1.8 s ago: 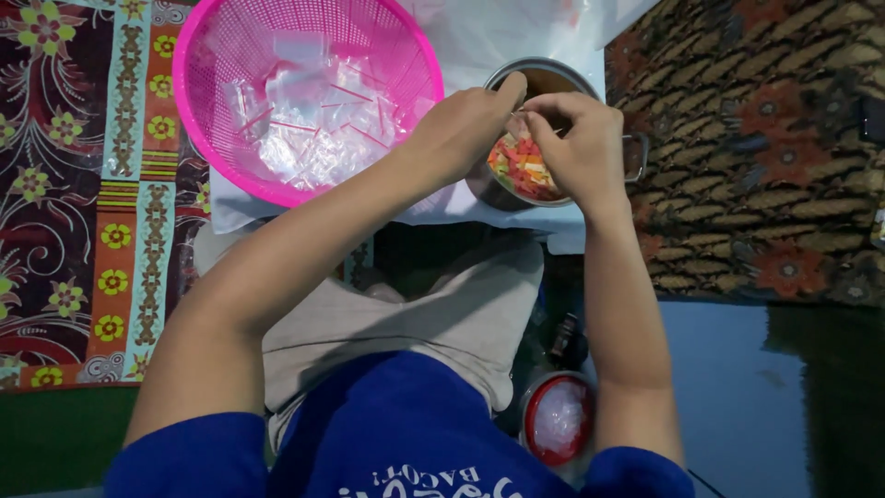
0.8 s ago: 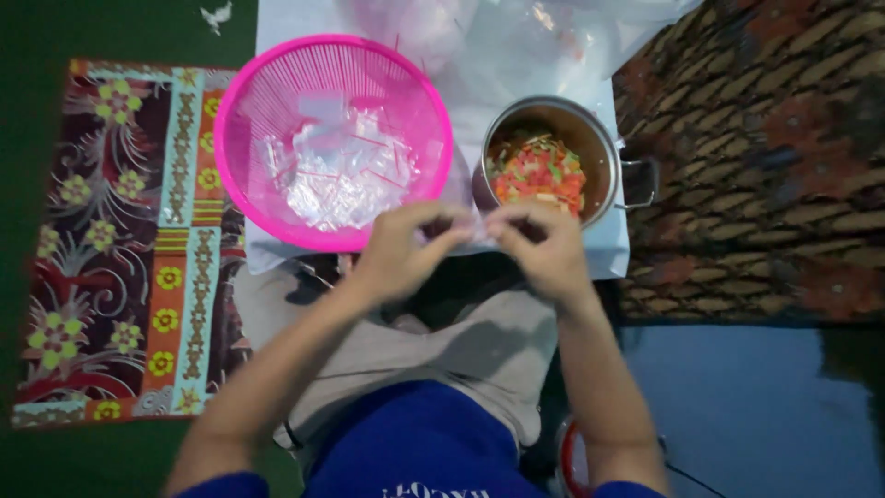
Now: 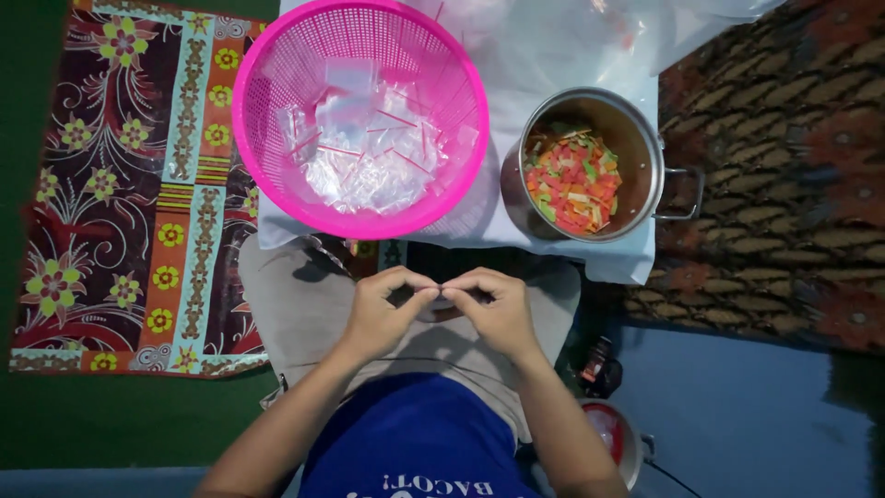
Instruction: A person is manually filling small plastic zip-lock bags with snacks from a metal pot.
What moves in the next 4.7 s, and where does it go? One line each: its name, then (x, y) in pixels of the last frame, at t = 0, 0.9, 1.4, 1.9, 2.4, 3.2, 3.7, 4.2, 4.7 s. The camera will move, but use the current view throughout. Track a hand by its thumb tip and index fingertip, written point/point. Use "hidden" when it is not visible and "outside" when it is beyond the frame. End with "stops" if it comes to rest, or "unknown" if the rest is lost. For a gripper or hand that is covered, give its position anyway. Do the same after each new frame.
small clear zip-lock bag: hidden hidden hidden hidden (410, 134) (410, 287) (432, 287) (422, 306) (416, 305)
left hand: (434, 292)/(436, 292) (424, 310)/(427, 302) (403, 303)/(405, 295) (391, 157)/(391, 132) (394, 139)/(391, 141) (416, 320)/(413, 316) (429, 324)/(428, 321) (406, 309)/(407, 305) (418, 333)/(424, 326)
right hand: (447, 293)/(445, 290) outside (449, 336)/(438, 321) (441, 329)/(434, 318) (451, 327)/(444, 310) (411, 316)/(427, 306) (434, 311)/(436, 305) (427, 318)/(430, 312) (438, 327)/(443, 321)

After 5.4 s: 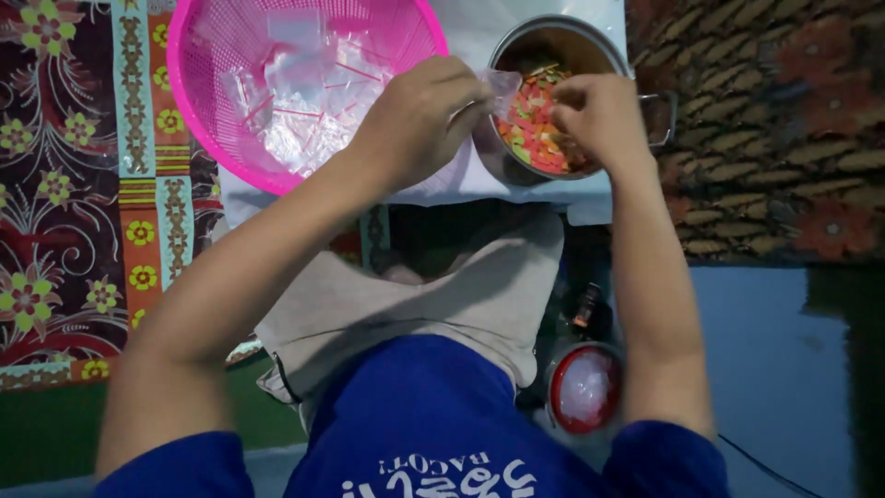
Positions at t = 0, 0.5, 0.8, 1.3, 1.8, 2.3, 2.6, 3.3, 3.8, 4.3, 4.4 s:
red snack piece: hidden hidden hidden hidden hidden (546, 102) (552, 67) hidden hidden hidden hidden
left hand: (481, 110)/(483, 108) (488, 100)/(488, 97) (487, 103)/(485, 100) (491, 103)/(485, 106) (489, 107)/(488, 107) (488, 110)/(486, 108) (492, 103)/(492, 104) (501, 102)/(500, 70) (492, 105)/(491, 79) (493, 120)/(507, 60) (492, 117)/(509, 61)
right hand: (561, 115)/(559, 90) (542, 116)/(546, 103) (550, 107)/(548, 103) (555, 118)/(547, 117) (547, 125)/(549, 116) (553, 110)/(549, 109) (554, 74)/(549, 66) (554, 76)/(550, 66) (551, 109)/(553, 108) (535, 90)/(532, 75) (536, 90)/(536, 60)

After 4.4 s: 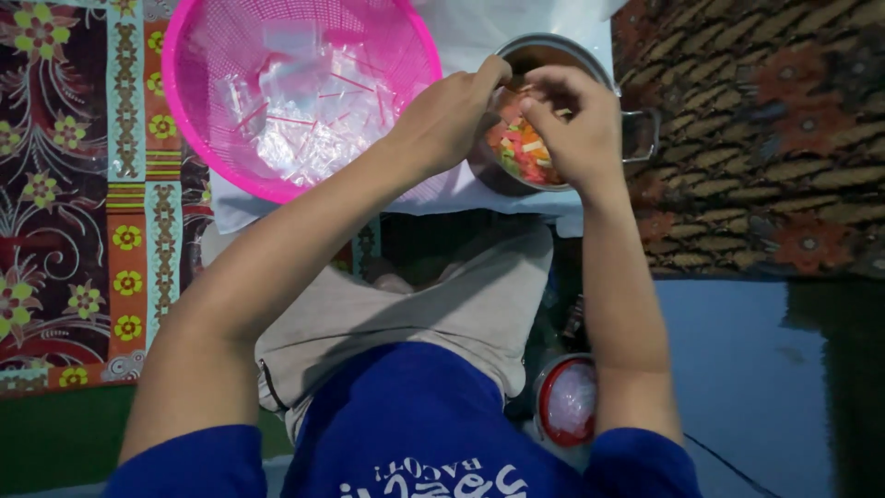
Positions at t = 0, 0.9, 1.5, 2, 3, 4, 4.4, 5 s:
small clear zip-lock bag: (506, 101) (446, 250) (512, 231) hidden hidden hidden hidden hidden
small clear zip-lock bag: hidden hidden hidden hidden hidden (366, 267) (363, 267) (393, 241)
left hand: (486, 131)/(501, 79) (443, 252)/(441, 249) (466, 277)/(449, 231) (430, 323)/(438, 305) (342, 94)/(353, 87) (350, 278)/(350, 265) (366, 284)/(359, 276) (379, 276)/(379, 268)
right hand: (528, 106)/(527, 78) (447, 252)/(451, 248) (554, 194)/(556, 194) outside (420, 292)/(419, 286) (359, 288)/(376, 261) (372, 275)/(372, 266) (387, 263)/(387, 255)

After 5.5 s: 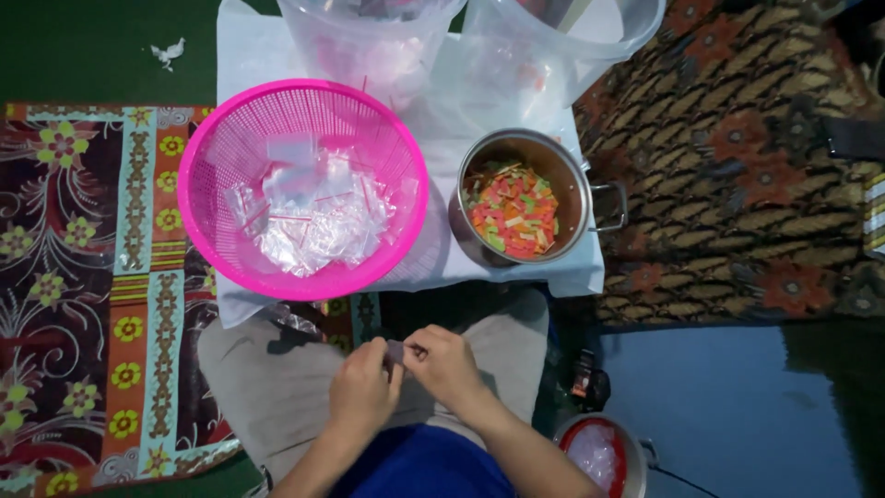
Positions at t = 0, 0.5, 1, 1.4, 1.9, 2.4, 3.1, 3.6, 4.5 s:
small clear zip-lock bag: (396, 353) (402, 364) (439, 289) (442, 235) (448, 223) (468, 218) (485, 202) (485, 198) (504, 191)
red snack piece: hidden hidden hidden hidden hidden (501, 197) (504, 190) (480, 214) hidden
left hand: (397, 366)/(387, 357) (406, 394)/(407, 376) (417, 301)/(416, 293) (431, 236)/(432, 238) (434, 226)/(435, 227) (451, 225)/(452, 223) (477, 212)/(469, 219) (474, 206)/(481, 196) (500, 202)/(496, 201)
right hand: (408, 352)/(407, 349) (426, 372)/(421, 367) (517, 230)/(520, 217) (493, 226)/(504, 214) (493, 232)/(498, 216) (508, 207)/(509, 200) (499, 206)/(508, 192) (512, 210)/(507, 194) (516, 199)/(520, 192)

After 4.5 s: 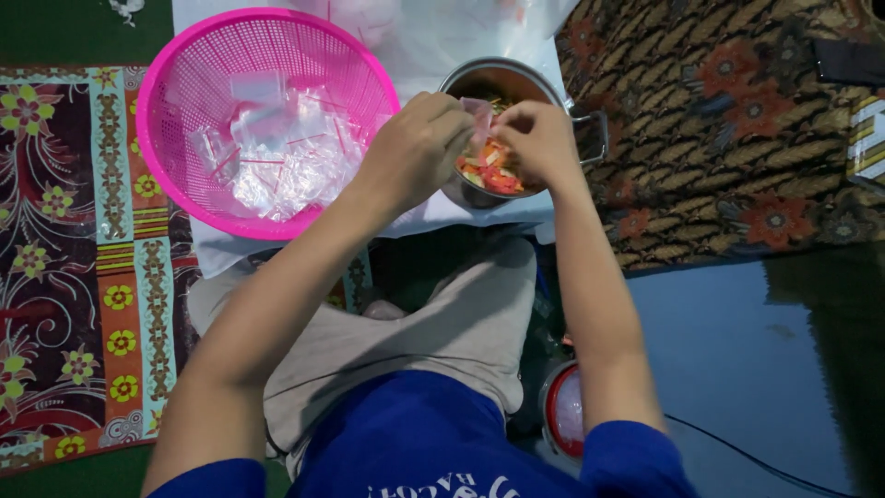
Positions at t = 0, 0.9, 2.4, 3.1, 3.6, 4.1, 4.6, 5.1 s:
small clear zip-lock bag: (474, 120) (478, 137) (391, 304) (746, 155) hidden hidden hidden hidden
left hand: (471, 132)/(467, 132) (474, 148)/(466, 149) (379, 311)/(383, 304) (332, 356)/(333, 337) (350, 367)/(352, 339) (292, 226)/(296, 205) (281, 210)/(286, 173) (300, 206)/(283, 208)
right hand: (494, 137)/(498, 130) (474, 167)/(500, 127) (407, 300)/(402, 297) (713, 206)/(735, 208) (486, 178)/(492, 184) (376, 365)/(305, 354) (444, 401)/(381, 415) (451, 422)/(397, 354)

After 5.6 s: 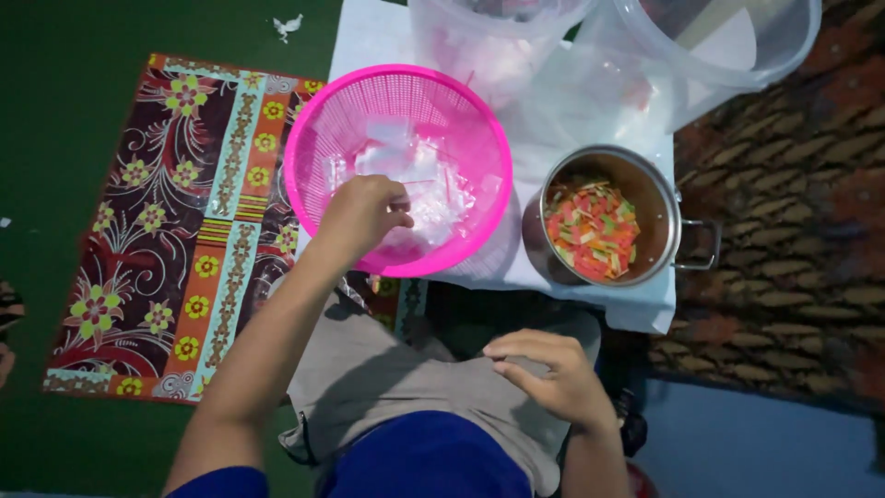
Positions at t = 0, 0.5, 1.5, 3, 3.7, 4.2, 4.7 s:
small clear zip-lock bag: (412, 208) (474, 330) (458, 324) (453, 335) (453, 343) (489, 337) (525, 256)
left hand: (405, 227)/(403, 208) (459, 364)/(459, 322) (447, 337)/(452, 329) (444, 340)/(436, 348) (444, 370)/(444, 354) (468, 348)/(474, 338) (505, 265)/(507, 266)
right hand: (499, 369)/(490, 355) (465, 344)/(473, 318) (495, 330)/(513, 332) (464, 347)/(463, 339) (460, 347)/(463, 347) (513, 338)/(510, 330) (568, 229)/(599, 217)

